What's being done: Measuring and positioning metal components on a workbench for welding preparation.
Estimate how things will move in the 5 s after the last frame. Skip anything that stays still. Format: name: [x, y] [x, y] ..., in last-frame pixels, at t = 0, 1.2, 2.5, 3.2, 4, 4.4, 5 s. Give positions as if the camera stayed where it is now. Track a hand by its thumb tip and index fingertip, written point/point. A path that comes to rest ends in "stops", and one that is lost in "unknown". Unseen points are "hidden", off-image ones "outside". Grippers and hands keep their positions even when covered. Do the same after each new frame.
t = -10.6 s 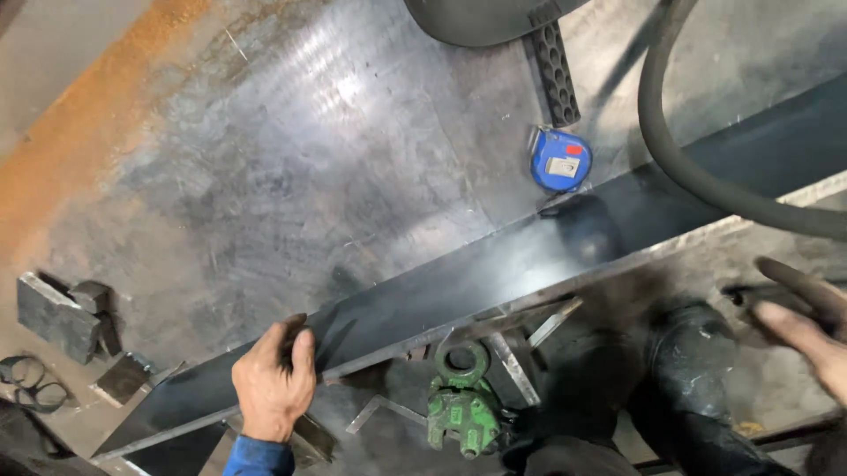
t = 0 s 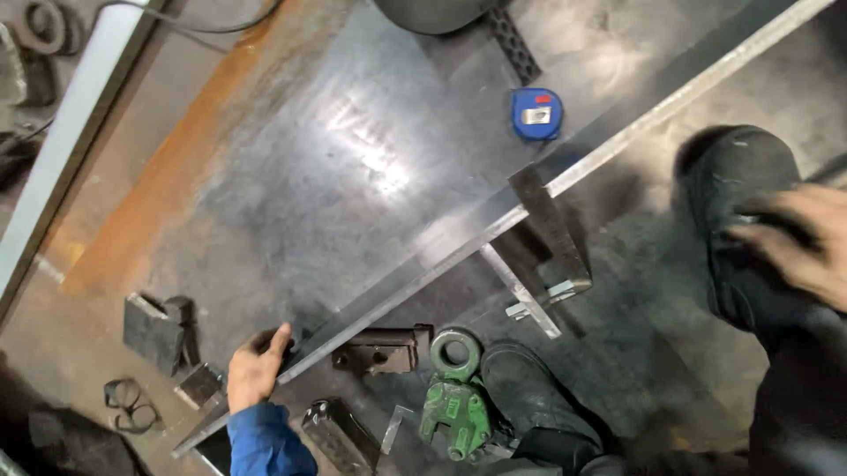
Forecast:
steel try square: [559, 242] [746, 27] [722, 44] [727, 46] [719, 44] [720, 41] [731, 40]
left hand: [284, 328]/[280, 335] [281, 333]/[272, 337] [291, 353]/[285, 357] [289, 351]/[283, 358] [288, 349]/[282, 355] [288, 348]/[280, 353] [287, 342]/[280, 353]
right hand: [737, 234]/[741, 216] outside [796, 14]/[793, 3] [804, 19]/[809, 4] [793, 17]/outside [782, 10]/[781, 2] [798, 12]/[797, 1]

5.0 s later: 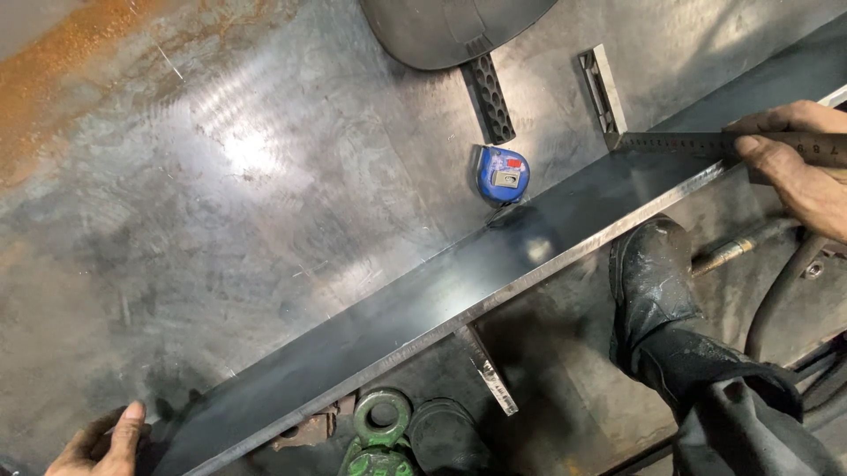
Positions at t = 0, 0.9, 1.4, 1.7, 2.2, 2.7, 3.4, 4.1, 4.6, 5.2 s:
steel try square: [682, 143] [763, 127] [742, 129] [729, 125] [722, 130] [718, 130] [710, 125] [712, 127] [721, 127] [713, 123]
left hand: [138, 407]/[123, 421] [666, 127]/[696, 91] [651, 113]/[669, 98] [650, 114]/[665, 100] [636, 118]/[665, 99] [623, 123]/[666, 98] [629, 118]/[661, 87] [639, 117]/[660, 94] [633, 114]/[665, 94] [632, 114]/[660, 96]
right hand: [748, 140]/[741, 128] [799, 137]/[798, 111] unknown

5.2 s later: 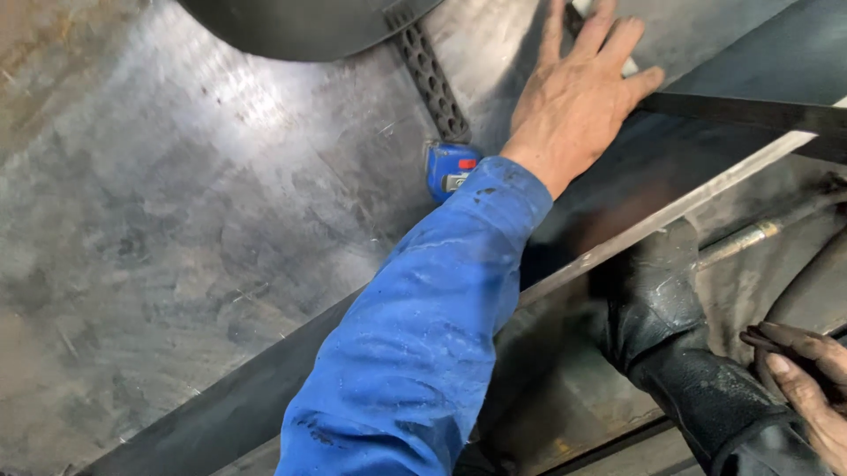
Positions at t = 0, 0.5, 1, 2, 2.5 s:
left hand: [615, 98]/[653, 71] [637, 95]/[656, 81] [640, 95]/[651, 87] [634, 98]/[642, 99] [636, 99]/[649, 96]
right hand: [773, 358]/[764, 334] [774, 367]/[764, 350] [770, 376]/[758, 350] [764, 369]/[750, 350] [766, 375]/[748, 356]

